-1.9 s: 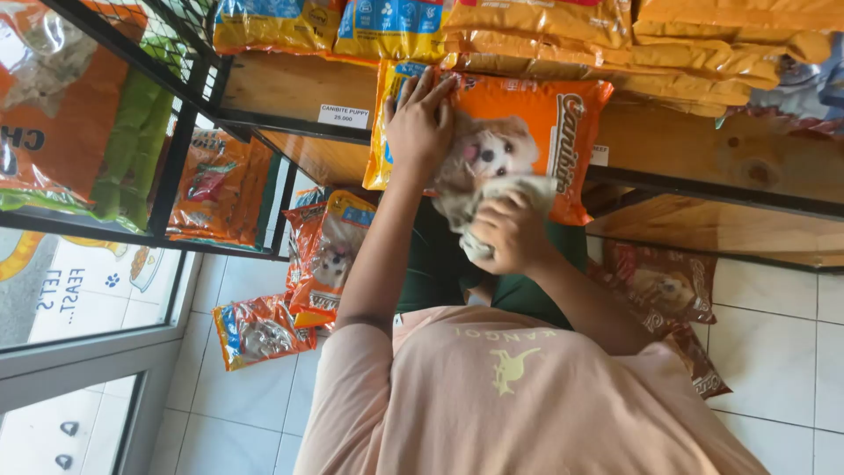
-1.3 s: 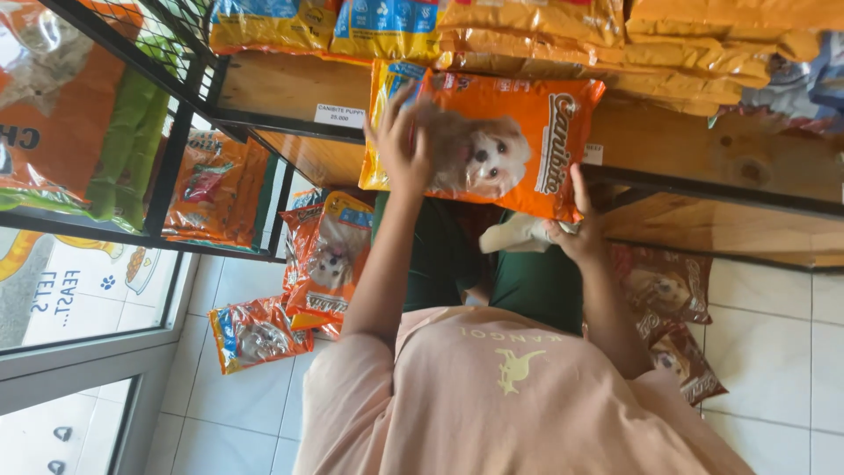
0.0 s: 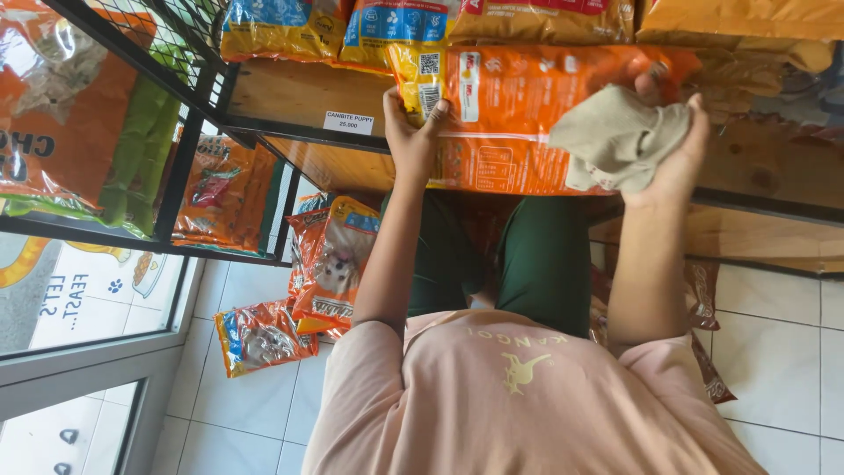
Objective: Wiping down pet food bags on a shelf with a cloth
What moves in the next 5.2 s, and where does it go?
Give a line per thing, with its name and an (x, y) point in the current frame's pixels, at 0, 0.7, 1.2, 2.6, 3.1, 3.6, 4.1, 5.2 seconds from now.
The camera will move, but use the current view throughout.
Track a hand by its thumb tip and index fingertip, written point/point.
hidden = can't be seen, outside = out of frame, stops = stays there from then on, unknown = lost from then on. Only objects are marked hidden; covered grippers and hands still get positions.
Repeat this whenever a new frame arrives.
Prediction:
beige cleaning cloth: (620, 139) (561, 93) (607, 99) (626, 146) (577, 158) (530, 113) (465, 75) (423, 98)
left hand: (444, 104)/(415, 90) (506, 124)/(507, 78) (508, 128)/(512, 82) (509, 128)/(511, 84) (533, 136)/(514, 81) (522, 129)/(519, 109) (460, 100)/(440, 90) (428, 123)/(407, 113)
right hand: (691, 93)/(643, 79) (566, 116)/(567, 101) (626, 117)/(629, 100) (616, 169)/(619, 173) (610, 175)/(602, 136) (634, 126)/(632, 103) (607, 138)/(607, 114) (603, 135)/(597, 121)

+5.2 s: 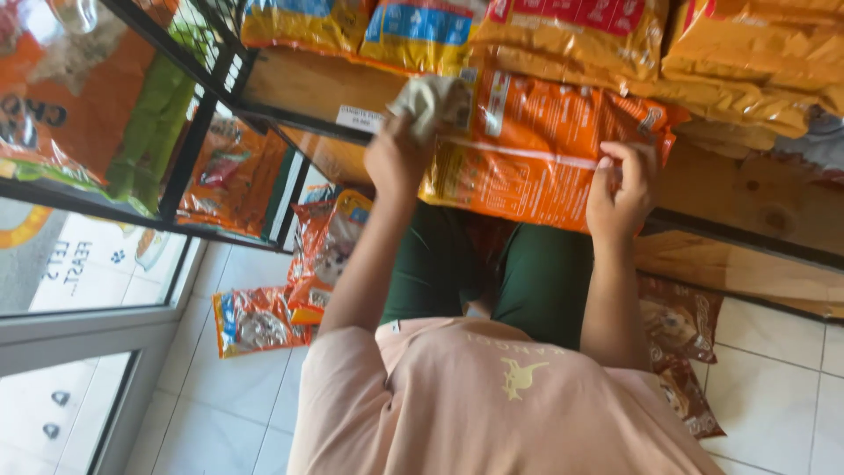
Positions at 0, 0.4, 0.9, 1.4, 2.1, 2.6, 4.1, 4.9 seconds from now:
orange puppy food bag: (541, 149) (544, 153) (548, 154) (546, 160) (549, 155) (555, 154) (555, 154) (528, 161)
beige cleaning cloth: (430, 106) (414, 131) (431, 165) (394, 156) (498, 136) (591, 145) (697, 162) (733, 158)
left hand: (433, 131)/(413, 120) (419, 156)/(396, 157) (424, 175)/(414, 192) (403, 168)/(387, 163) (474, 158)/(470, 147) (602, 174)/(571, 156) (549, 152)/(543, 98) (539, 208)/(557, 186)
right hand: (604, 160)/(600, 146) (604, 162)/(596, 151) (603, 166)/(595, 156) (615, 167)/(606, 158) (618, 164)/(609, 154) (578, 180)/(617, 140) (697, 191)/(714, 151) (680, 170)/(719, 167)

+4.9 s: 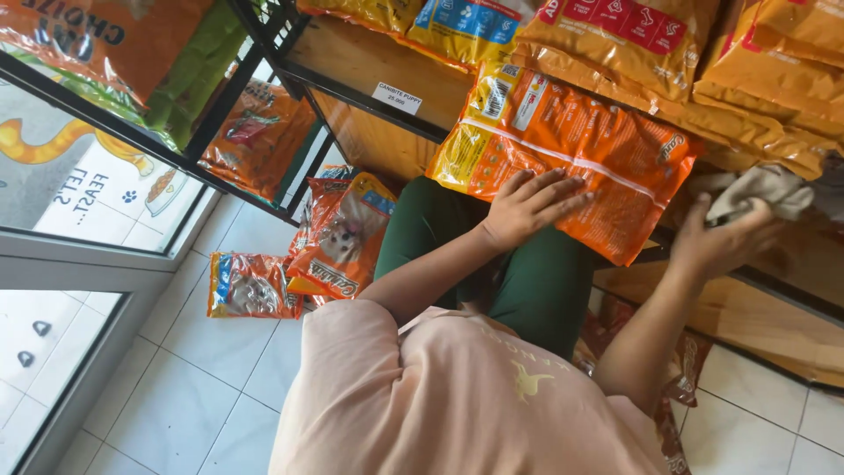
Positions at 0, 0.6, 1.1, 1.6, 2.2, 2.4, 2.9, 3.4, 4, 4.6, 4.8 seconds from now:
orange puppy food bag: (564, 161) (568, 124) (480, 160) (455, 176) (420, 15) outside outside outside (476, 5) stops
beige cleaning cloth: (761, 194) (741, 196) stops
left hand: (567, 209)/(589, 189) (465, 182)/(442, 126) (417, 153)/(420, 140) (398, 217)/(418, 189) (385, 54)/(372, 17) outside outside outside (500, 37)/outside (508, 65)/(519, 11) (488, 75)/(511, 21)
right hand: (707, 197)/(747, 199) (704, 203)/(771, 191) (504, 266)/(504, 206) (489, 244)/(493, 226) (603, 171)/(608, 144) (607, 164)/(611, 140) (612, 159)/(615, 139) (617, 158)/(617, 139) (617, 168)/(616, 152) (615, 174)/(612, 159) (608, 174)/(604, 159)

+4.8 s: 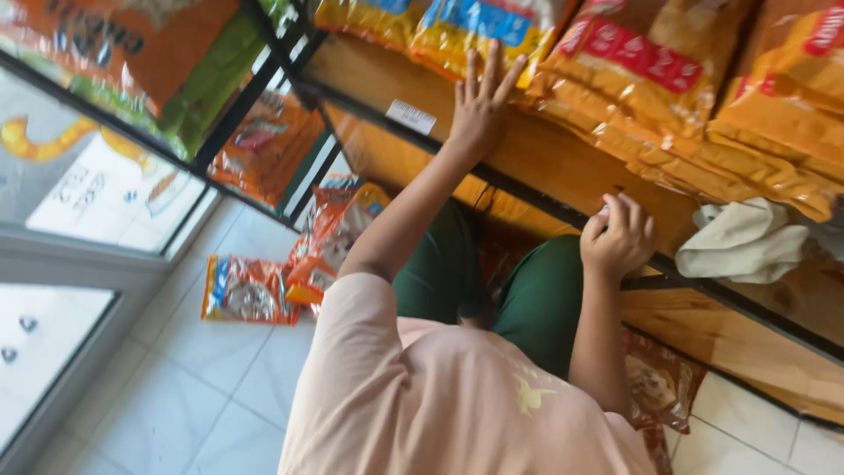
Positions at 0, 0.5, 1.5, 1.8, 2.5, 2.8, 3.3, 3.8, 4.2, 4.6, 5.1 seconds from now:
beige cleaning cloth: (742, 243) (742, 243) (742, 243) (742, 243) (742, 243) (742, 243) (742, 243) (742, 243) (742, 243) (731, 234) (616, 194)
orange puppy food bag: (338, 244) (325, 243) (350, 254) (352, 252) (365, 223) (439, 183) (583, 230) (579, 212) (593, 204) (586, 194) (586, 194)
left hand: (495, 107)/(521, 59) (361, 250)/(332, 233) (357, 249)/(334, 242) (359, 261)/(348, 252) (351, 267)/(329, 242) (417, 248)/(393, 217) (509, 249)/(506, 222) (511, 225)/(485, 197) (586, 227)/(600, 185) (591, 180)/(601, 143) (592, 178)/(604, 138)
right hand: (608, 213)/(605, 198) (592, 214)/(593, 199) (589, 216)/(592, 193) (589, 214)/(593, 191) (598, 222)/(606, 203) (525, 305)/(553, 239) (591, 292)/(633, 262) (655, 222)/(674, 224) (669, 216)/(718, 192) (711, 236)/(742, 217) (569, 206)/(593, 180)

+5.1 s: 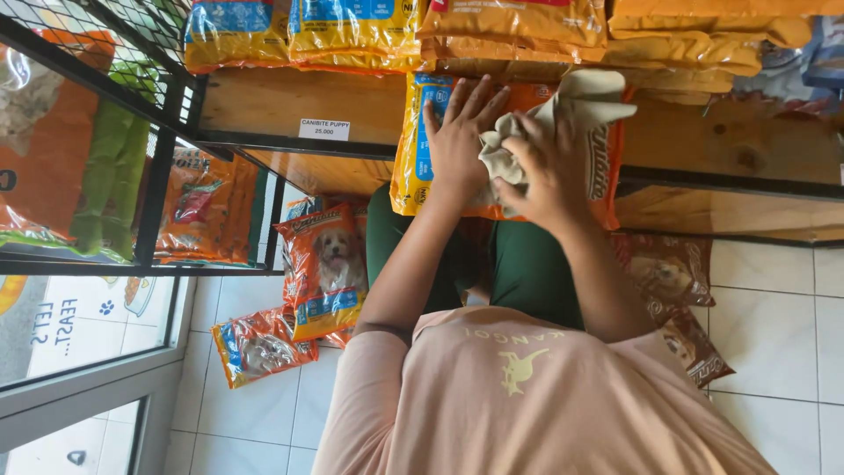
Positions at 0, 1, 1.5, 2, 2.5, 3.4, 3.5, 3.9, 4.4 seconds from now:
beige cleaning cloth: (551, 125) (581, 130) (626, 140) (626, 126) (637, 145) (628, 166) (647, 173) (609, 182) (562, 147)
right hand: (497, 174)/(507, 141) (574, 143)/(587, 106) (641, 127)/(660, 100) (641, 123)/(644, 98) (644, 144)/(646, 123) (634, 186)/(636, 169) (652, 188)/(654, 179) (602, 198)/(600, 193) (547, 155)/(545, 135)

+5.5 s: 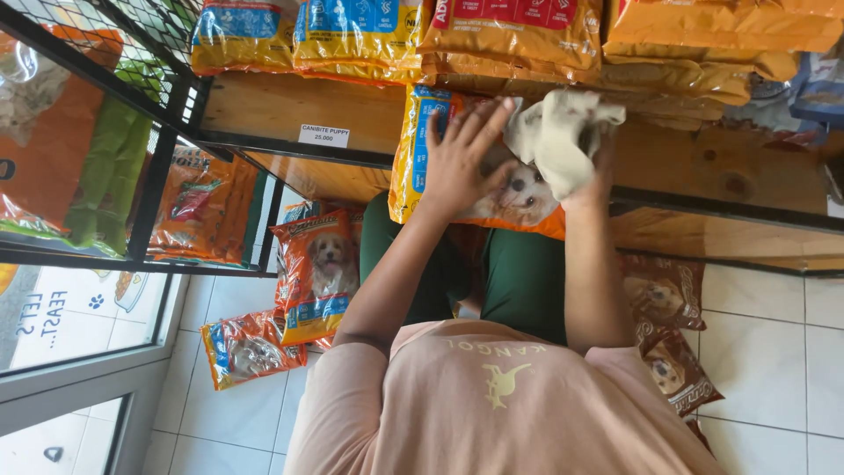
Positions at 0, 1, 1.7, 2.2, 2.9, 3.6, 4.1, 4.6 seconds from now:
beige cleaning cloth: (561, 135) (518, 156) (451, 137) (422, 102) (446, 172) (375, 146) (419, 159) (375, 178)
left hand: (515, 165)/(511, 102) (489, 134)/(504, 135) (506, 148)/(499, 123) (441, 120)/(429, 97) (460, 167)/(452, 159) (383, 140)/(377, 140) (425, 156)/(419, 154) (376, 172)/(373, 177)
right hand: (588, 141)/(587, 123) (562, 135)/(560, 108) (564, 135)/(562, 110) (569, 137)/(566, 111) (562, 140)/(561, 114) stops

